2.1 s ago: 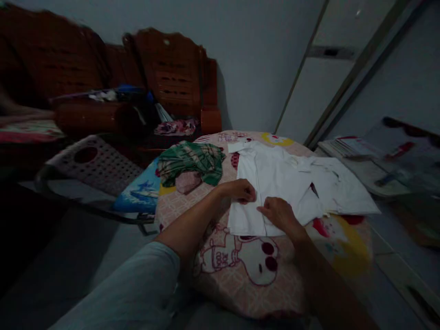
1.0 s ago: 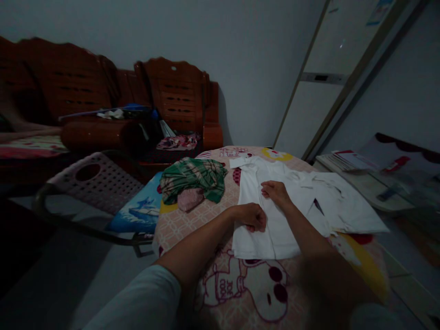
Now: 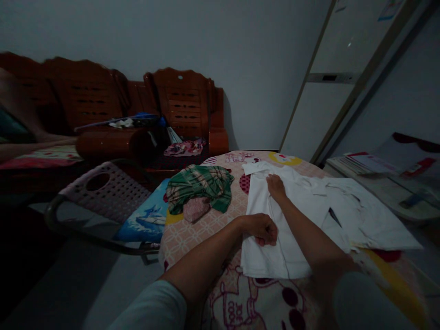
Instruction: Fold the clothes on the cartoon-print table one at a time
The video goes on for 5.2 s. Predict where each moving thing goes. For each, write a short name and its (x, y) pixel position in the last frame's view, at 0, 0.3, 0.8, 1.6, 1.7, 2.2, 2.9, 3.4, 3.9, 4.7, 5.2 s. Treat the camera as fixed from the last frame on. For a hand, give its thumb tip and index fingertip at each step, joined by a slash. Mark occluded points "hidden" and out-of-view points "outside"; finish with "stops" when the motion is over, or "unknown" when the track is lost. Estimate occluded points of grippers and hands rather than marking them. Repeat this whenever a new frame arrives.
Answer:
white T-shirt: (280, 218) (281, 218) (285, 206) (286, 208) (286, 208) (288, 210) (286, 215) (289, 215) (292, 215) (297, 216) (292, 216)
left hand: (276, 248)/(274, 245) (262, 205)/(266, 203) (253, 201)/(251, 188) (246, 194)/(246, 195) (244, 194)/(244, 194) (270, 210)/(272, 200) unknown
right hand: (267, 179)/(265, 176) (269, 189)/(265, 182) (263, 214)/(259, 203) (268, 225)/(262, 213) (268, 225)/(262, 213) (268, 225)/(263, 219) (328, 221)/(329, 218) (325, 218)/(326, 224) (338, 214)/(334, 206) (355, 242)/(351, 239) unknown

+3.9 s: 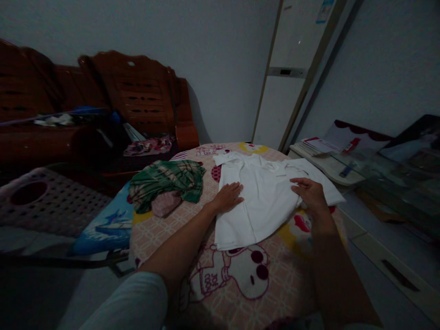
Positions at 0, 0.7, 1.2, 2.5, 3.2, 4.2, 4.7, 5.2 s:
white T-shirt: (258, 195) (263, 196) (259, 196) (259, 197) (260, 196) (253, 196) (249, 192) (250, 194)
left hand: (242, 200)/(242, 188) (243, 199)/(243, 187) (242, 200)/(243, 188) (242, 200)/(243, 188) (243, 200)/(243, 188) (242, 200)/(243, 189) (255, 215)/(262, 209) (259, 226)/(264, 224)
right hand: (290, 188)/(289, 182) (305, 207)/(303, 206) unknown

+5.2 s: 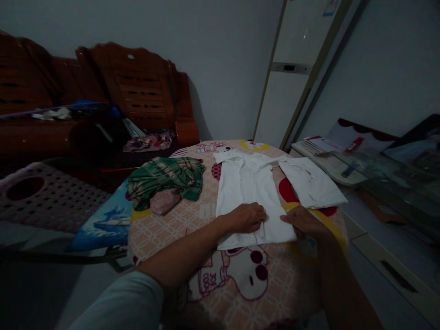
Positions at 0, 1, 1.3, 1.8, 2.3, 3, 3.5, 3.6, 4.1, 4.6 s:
left hand: (259, 225)/(265, 223) (259, 228)/(271, 236) (259, 229)/(271, 237) (260, 229)/(271, 237) (260, 230)/(271, 237) (261, 230)/(272, 238) (257, 220)/(270, 224) (253, 213)/(264, 216) (253, 213)/(264, 215) (266, 232)/(272, 231)
right hand: (280, 217)/(293, 229) (265, 167)/(265, 169) (258, 165)/(260, 164) unknown

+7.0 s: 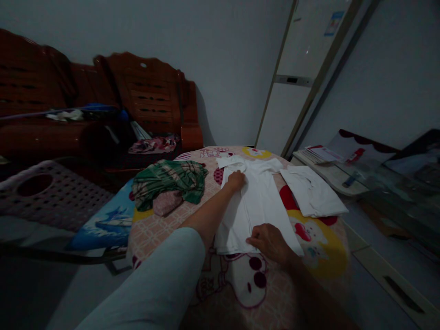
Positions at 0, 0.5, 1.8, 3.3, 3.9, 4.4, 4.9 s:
white T-shirt: (254, 200) (255, 199) (253, 199) (252, 184) (246, 204) (248, 216) (247, 222)
right hand: (248, 240)/(252, 244) (251, 241)/(254, 247) (279, 248)/(271, 248) (268, 211)/(261, 204) (272, 239)/(266, 239) (263, 191)/(259, 196) (263, 175)/(263, 176)

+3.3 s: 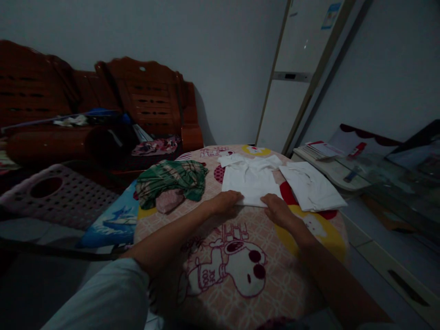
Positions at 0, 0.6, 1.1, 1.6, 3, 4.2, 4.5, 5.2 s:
white T-shirt: (251, 182) (246, 200) (248, 212) (248, 219) stops
left hand: (237, 209)/(244, 199) (223, 232)/(235, 239) (222, 166)/(225, 167) (223, 172)/(222, 171) (213, 170)/(213, 168) (223, 161)/(223, 156) (215, 169)/(220, 164) (245, 181)/(246, 181)
right hand: (268, 207)/(261, 201) (271, 233)/(265, 234) (261, 188)/(259, 192) (263, 172)/(263, 173) (271, 170)/(272, 171) (242, 188)/(239, 182) (240, 188)/(237, 184) (239, 202)/(234, 198)

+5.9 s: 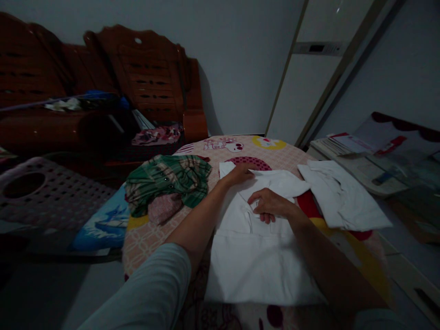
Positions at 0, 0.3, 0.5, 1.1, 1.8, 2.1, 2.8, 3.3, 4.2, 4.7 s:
left hand: (251, 177)/(258, 173) (225, 169)/(228, 165) (226, 170)/(229, 165) (256, 189)/(261, 187) (260, 190)/(265, 185) (266, 172)/(268, 181) (248, 189)/(244, 187) (253, 190)/(245, 189) (250, 186)/(246, 188) (251, 185)/(245, 187)
right hand: (253, 212)/(248, 206) (255, 214)/(251, 209) (256, 213)/(253, 209) (282, 180)/(278, 178) (291, 181)/(287, 179) (290, 175)/(286, 170) (293, 176)/(290, 174) (277, 170)/(277, 174) unknown

